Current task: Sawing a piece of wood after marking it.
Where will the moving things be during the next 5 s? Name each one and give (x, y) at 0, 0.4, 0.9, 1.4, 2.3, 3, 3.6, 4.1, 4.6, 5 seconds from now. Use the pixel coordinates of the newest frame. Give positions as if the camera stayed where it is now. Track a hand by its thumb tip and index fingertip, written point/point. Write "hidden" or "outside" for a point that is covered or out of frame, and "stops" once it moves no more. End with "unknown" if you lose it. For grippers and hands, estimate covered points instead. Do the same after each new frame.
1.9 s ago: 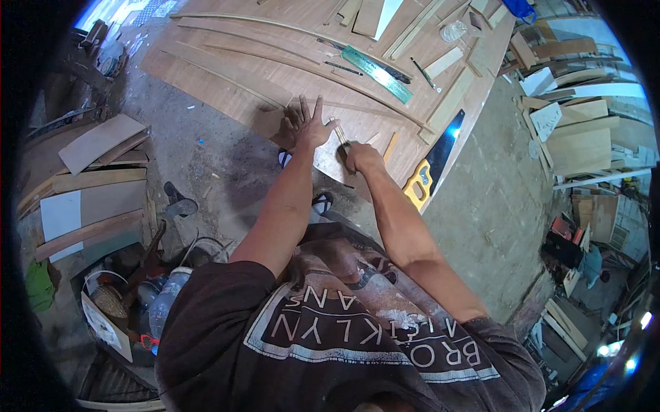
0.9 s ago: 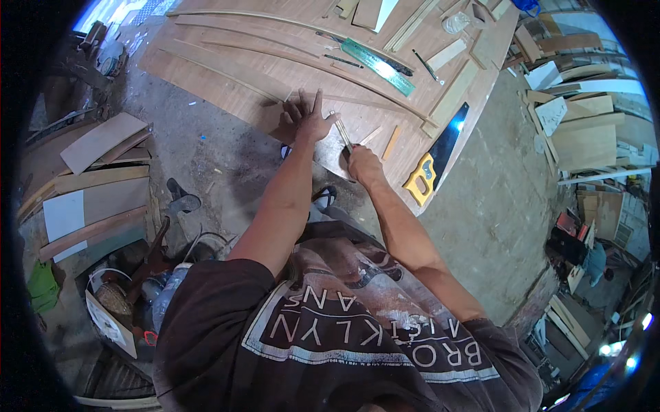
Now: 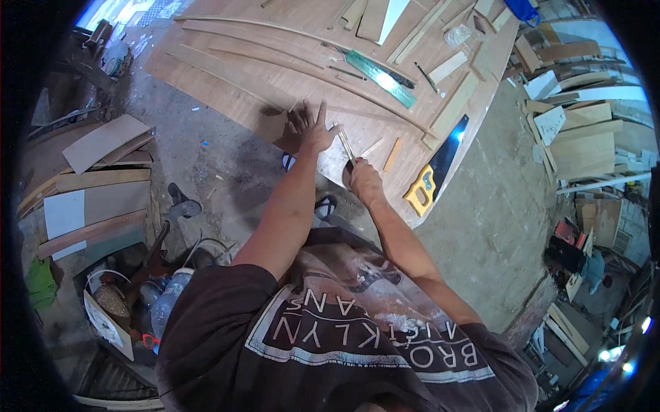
red utility knife: (354, 161) (353, 163) (359, 168) (353, 170) (353, 183) (355, 181) (355, 172) (355, 178) (357, 182) (354, 174)
short thin wooden strip: (344, 143) (343, 144) (348, 149) (343, 146) (346, 165) (347, 165) (348, 163) (350, 162) hidden hidden
left hand: (340, 127)/(321, 101) (341, 126)/(319, 100) (344, 128)/(324, 102) (343, 141)/(322, 108) (350, 113)/(345, 93) (352, 116)/(347, 95) unknown
right hand: (354, 168)/(358, 170) (354, 166)/(360, 167) (360, 170)/(365, 169) (356, 177)/(359, 175) (354, 191)/(357, 191) (360, 191)/(362, 189) (358, 184)/(358, 185) (359, 190)/(360, 191) (354, 185)/(356, 185) (358, 185)/(357, 185)

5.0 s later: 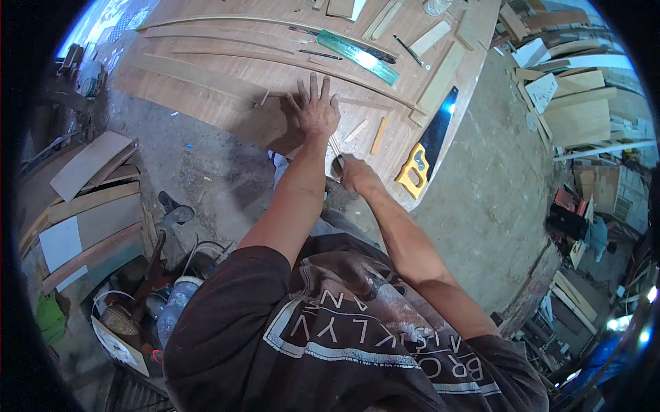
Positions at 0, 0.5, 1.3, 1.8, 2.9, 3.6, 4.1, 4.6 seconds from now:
red utility knife: (341, 161) (345, 168) (350, 169) (349, 172) (348, 174) (349, 166) (353, 175) (349, 167)
right hand: (347, 173)/(346, 172) (344, 175)/(348, 172) (352, 179)/(358, 180) (354, 184)/(357, 186) (351, 183)/(355, 176) (349, 178)/(358, 177) (352, 186)/(360, 182) (351, 185)/(355, 180)

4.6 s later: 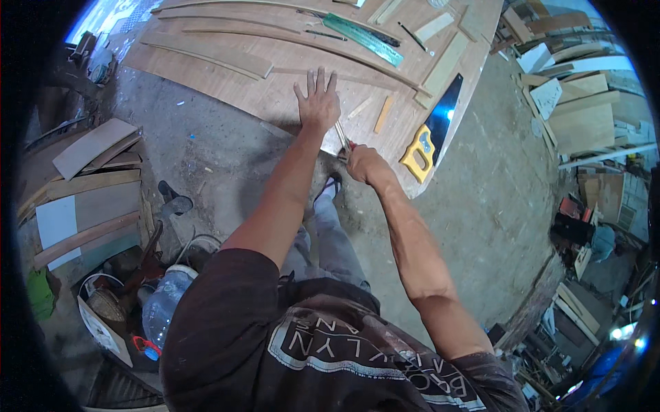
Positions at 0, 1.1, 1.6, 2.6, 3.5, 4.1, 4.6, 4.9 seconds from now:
red utility knife: (350, 147) (351, 160) (380, 162) (362, 124) (362, 125) (368, 127) (350, 152) (346, 149)
short thin wooden strip: (340, 136) hidden (335, 134) (345, 122) (338, 107) (351, 108) (333, 98) (335, 103)
right hand: (351, 166)/(355, 162) (351, 171)/(359, 168) (377, 170)/(380, 170) (341, 131)/(349, 131) (337, 129)/(344, 127) (351, 135)/(353, 135) (346, 161)/(351, 158) (342, 155)/(348, 153)

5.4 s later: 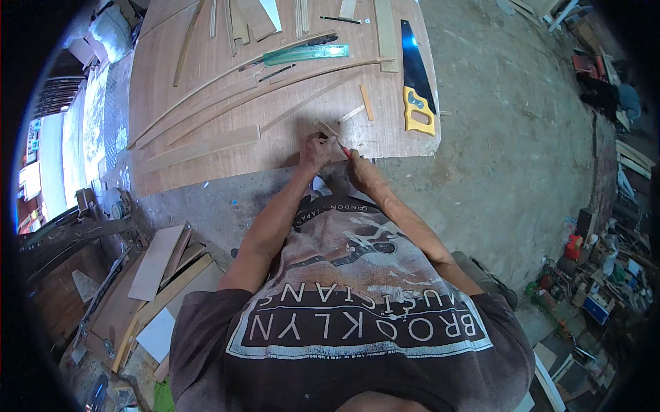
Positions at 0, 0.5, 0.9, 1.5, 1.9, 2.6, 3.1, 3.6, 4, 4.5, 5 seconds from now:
red utility knife: (345, 151) (345, 154) (368, 149) (354, 145) (378, 142) (362, 155) (353, 149) (350, 146) stops
short thin wooden strip: (326, 130) (328, 135) (304, 123) (315, 120) (320, 114) (333, 125) (331, 133) (334, 133) (337, 134) (340, 130) (347, 130)
left hand: (334, 137)/(330, 137) (335, 140)/(329, 136) (320, 130)/(320, 128) (328, 127)/(328, 127) (334, 123)/(335, 125) (330, 127)/(335, 133) (328, 131)/(338, 131) (329, 129)/(337, 131) (334, 120)/(333, 129) (340, 124)/(336, 122) (351, 126)/(346, 124)
right hand: (350, 164)/(354, 158) (349, 166)/(355, 161) (366, 157)/(367, 158) (357, 153)/(363, 149) (371, 146)/(374, 148) (361, 162)/(365, 153) (353, 156)/(360, 150) (351, 152)/(358, 149) (353, 152)/(363, 151) stops

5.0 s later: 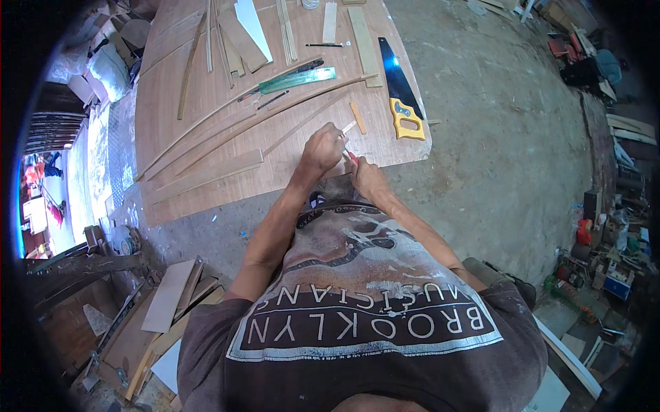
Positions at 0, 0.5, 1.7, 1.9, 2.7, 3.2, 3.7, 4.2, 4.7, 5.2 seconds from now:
red utility knife: (352, 158) (354, 165) (351, 162) (351, 162) (356, 167) (355, 167) (347, 159) (354, 174) (369, 147) (392, 127)
short thin wooden strip: (342, 144) (346, 153) hidden hidden (351, 152) hidden hidden hidden (319, 139) (337, 135)
left hand: (346, 139)/(341, 139) (346, 146)/(345, 144) (358, 168)/(356, 160) (343, 149)/(341, 145) (350, 146)/(351, 144) (351, 158)/(350, 160) (346, 156)/(346, 157) (333, 155)/(331, 148) (300, 134)/(302, 129) (312, 144)/(313, 137)
right hand: (352, 163)/(361, 167) (352, 167)/(360, 172) (354, 175)/(360, 173) (352, 172)/(358, 172) (352, 172)/(357, 175) (350, 175)/(358, 176) (347, 170)/(354, 170) (353, 181)/(359, 178) (354, 147)/(353, 153) (368, 130)/(370, 122)

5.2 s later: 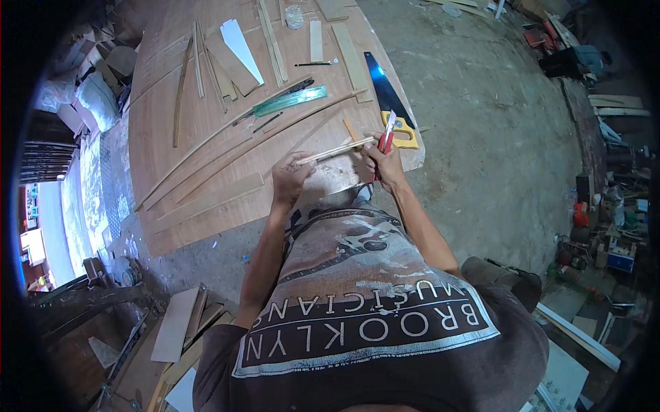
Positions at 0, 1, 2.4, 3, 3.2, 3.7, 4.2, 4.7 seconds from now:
red utility knife: (387, 139) (399, 125) (389, 152) (377, 160) (370, 161) (348, 181) (349, 175) (341, 176)
short thin wooden strip: (335, 151) (367, 146) (341, 144) (351, 146) (340, 161) (329, 175) (329, 172) (327, 169)
left hand: (312, 163)/(311, 156) (355, 168)/(353, 169) (338, 148)/(341, 147) (352, 153)/(355, 150) (338, 162)/(342, 158) (326, 182)/(330, 183) (325, 182)/(331, 177) (325, 175)/(325, 182)
right hand: (364, 145)/(365, 136) (375, 131)/(384, 123) (367, 163)/(369, 163) (367, 164)/(365, 171) (372, 161)/(370, 166) (347, 185)/(355, 182) (347, 179)/(355, 176) (344, 177)/(348, 176)

